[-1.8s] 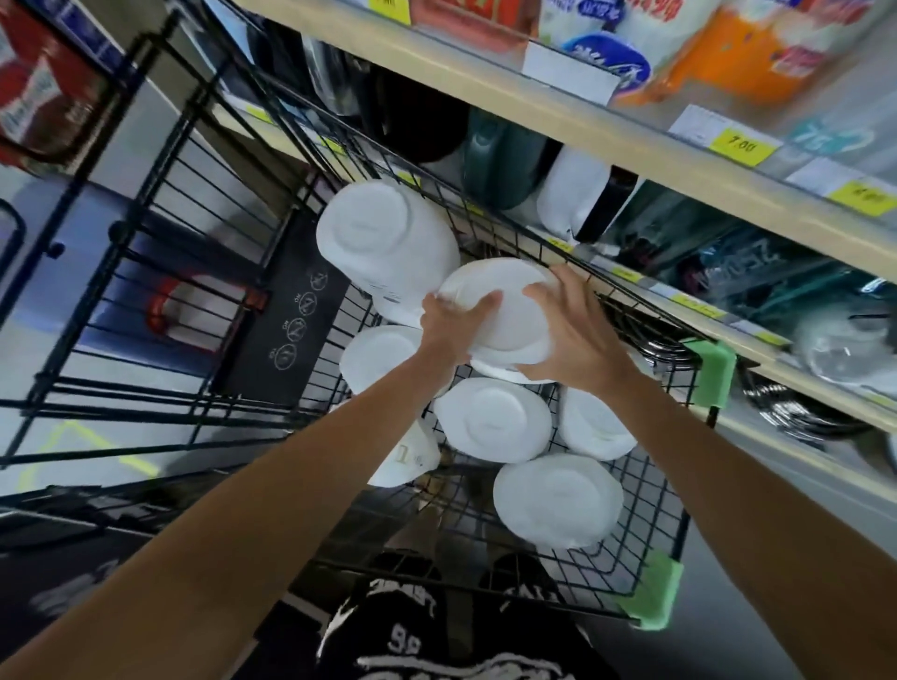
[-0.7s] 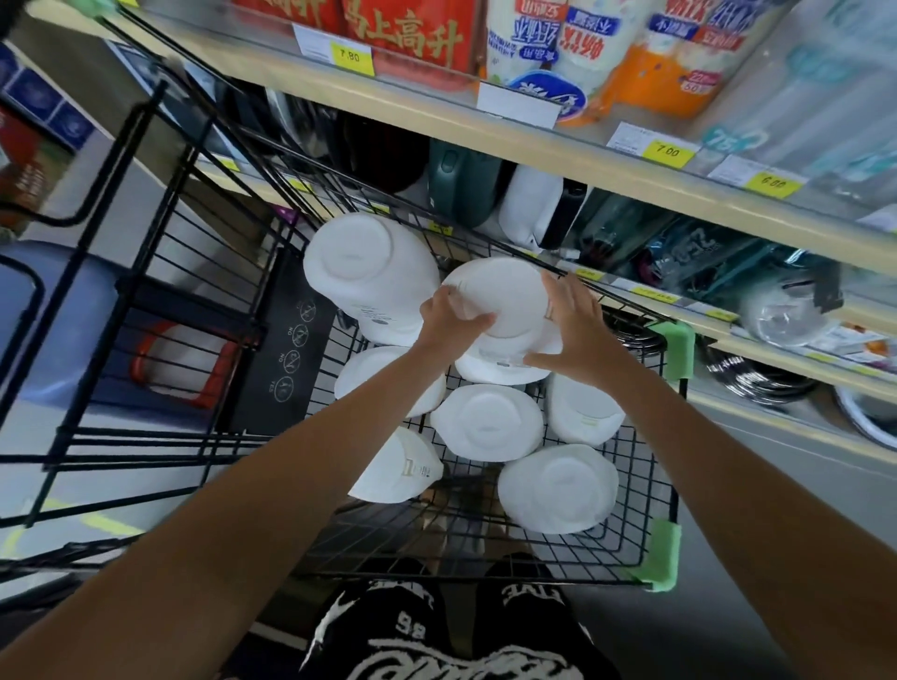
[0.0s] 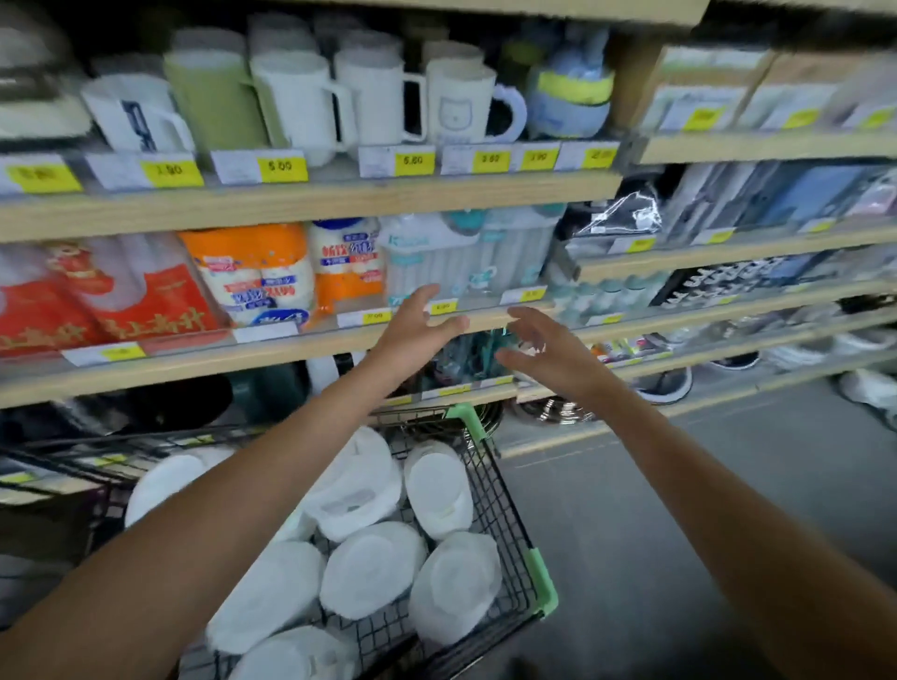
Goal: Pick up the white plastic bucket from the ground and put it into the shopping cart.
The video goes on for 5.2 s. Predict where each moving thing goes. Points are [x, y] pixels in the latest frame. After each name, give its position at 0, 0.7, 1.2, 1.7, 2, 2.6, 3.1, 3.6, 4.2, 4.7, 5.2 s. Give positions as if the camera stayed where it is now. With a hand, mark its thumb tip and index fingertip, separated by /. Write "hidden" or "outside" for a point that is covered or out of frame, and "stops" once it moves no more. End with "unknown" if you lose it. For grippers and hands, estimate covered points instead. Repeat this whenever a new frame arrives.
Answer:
left hand: [467, 313]/[441, 281] outside outside outside outside outside outside outside outside outside outside
right hand: [494, 353]/[503, 311] outside outside outside outside outside outside outside outside outside outside

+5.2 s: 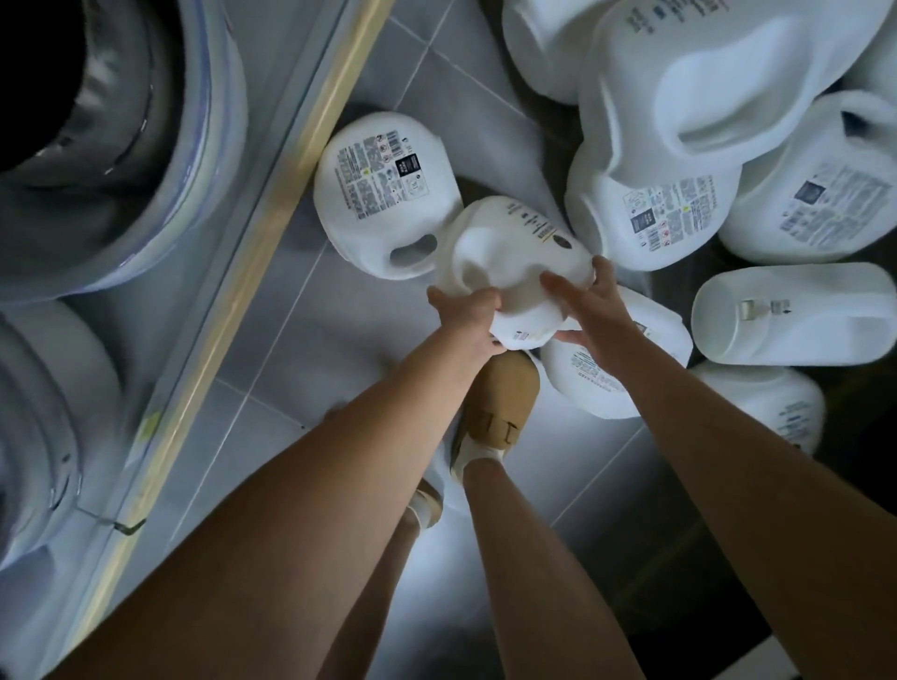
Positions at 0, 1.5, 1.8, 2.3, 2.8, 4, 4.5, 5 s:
white plastic bucket: [512, 269] hidden hidden hidden hidden outside outside outside

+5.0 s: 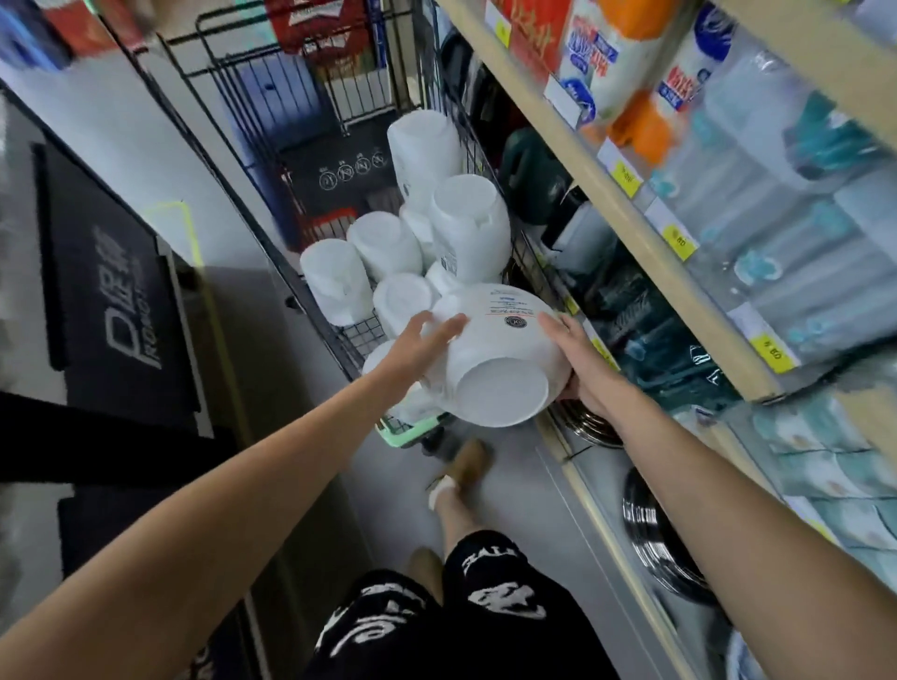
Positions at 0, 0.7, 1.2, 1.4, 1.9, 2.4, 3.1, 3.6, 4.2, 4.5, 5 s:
white plastic bucket: [496, 353] [490, 299] [500, 277] [504, 265] [496, 264] [503, 256] [556, 430] hidden hidden hidden hidden
left hand: [466, 312]/[441, 318] [467, 270]/[471, 298] [485, 241]/[489, 280] [493, 240]/[484, 275] [486, 255]/[464, 266] [534, 263]/[513, 238] outside unknown
right hand: [534, 308]/[541, 310] [505, 283]/[545, 291] [531, 265]/[555, 300] [537, 262]/[561, 302] [532, 277]/[561, 308] [583, 301]/[618, 324] outside unknown

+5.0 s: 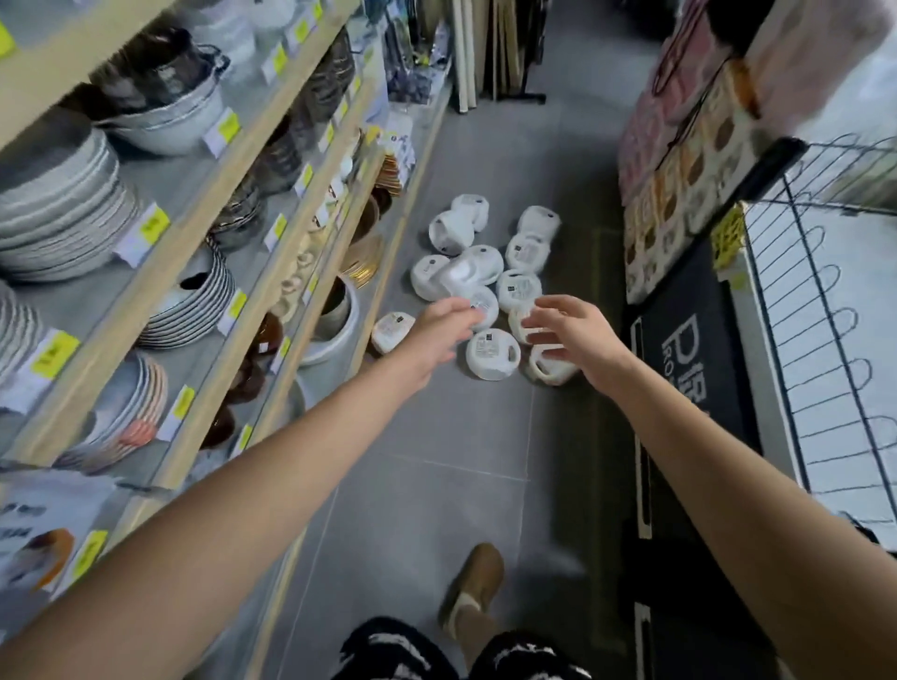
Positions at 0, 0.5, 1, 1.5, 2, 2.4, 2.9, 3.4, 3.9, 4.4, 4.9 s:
white plastic bucket: [492, 353] [492, 353] [492, 353] [492, 353] [492, 353] [493, 358] [487, 333] [451, 247] [367, 50] outside hidden
left hand: [484, 310]/[479, 301] [509, 216]/[505, 217] [513, 191]/[507, 204] [496, 288]/[489, 289] [490, 337]/[476, 344] [486, 343]/[473, 348] [477, 322]/[466, 325] [437, 233]/[422, 239] [353, 32]/[316, 30] outside unknown
right hand: [532, 309]/[531, 302] [544, 221]/[542, 220] [530, 202]/[528, 203] [514, 282]/[517, 285] [495, 340]/[509, 336] [496, 350]/[515, 342] [487, 316]/[504, 317] [455, 223]/[468, 221] [384, 21]/[377, 4] outside unknown

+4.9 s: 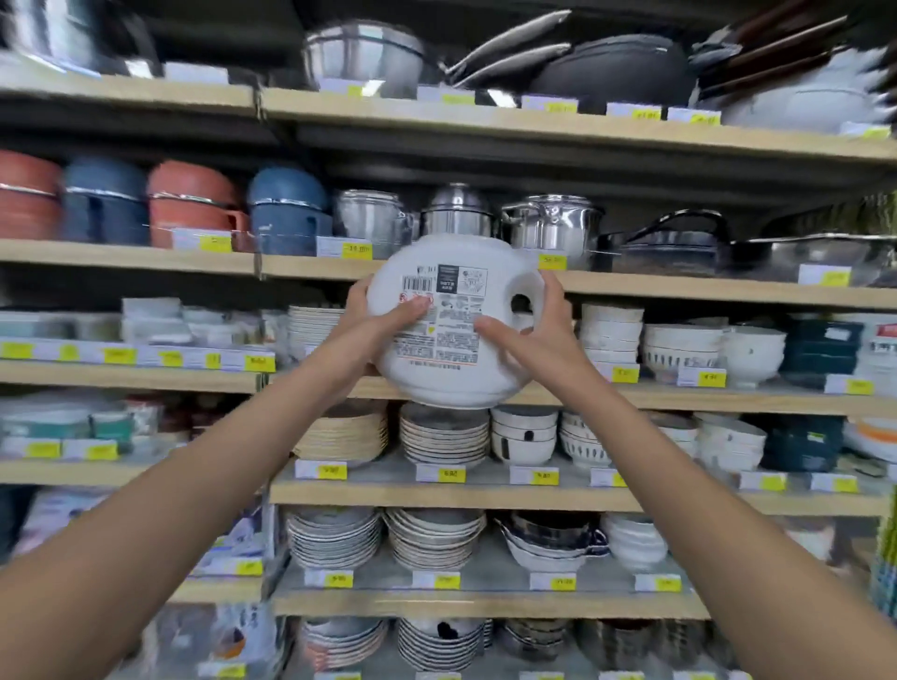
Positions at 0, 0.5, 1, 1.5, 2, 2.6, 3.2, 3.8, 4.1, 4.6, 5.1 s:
white plastic bucket: [454, 321] [119, 341] outside outside outside outside outside outside outside outside outside
left hand: [426, 300]/[394, 275] [76, 319]/[80, 296] outside outside outside outside outside outside outside outside outside
right hand: [475, 317]/[534, 264] [117, 337]/[230, 288] outside/[19, 364] outside outside outside outside outside outside outside outside

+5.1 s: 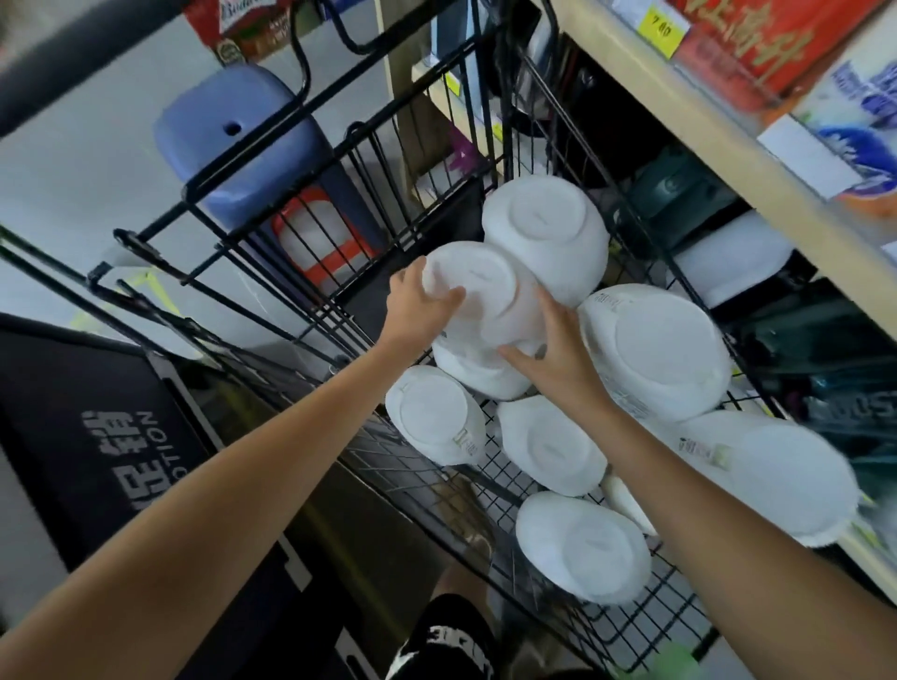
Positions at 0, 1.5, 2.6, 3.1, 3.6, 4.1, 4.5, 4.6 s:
left hand: [462, 283]/[425, 256] outside unknown

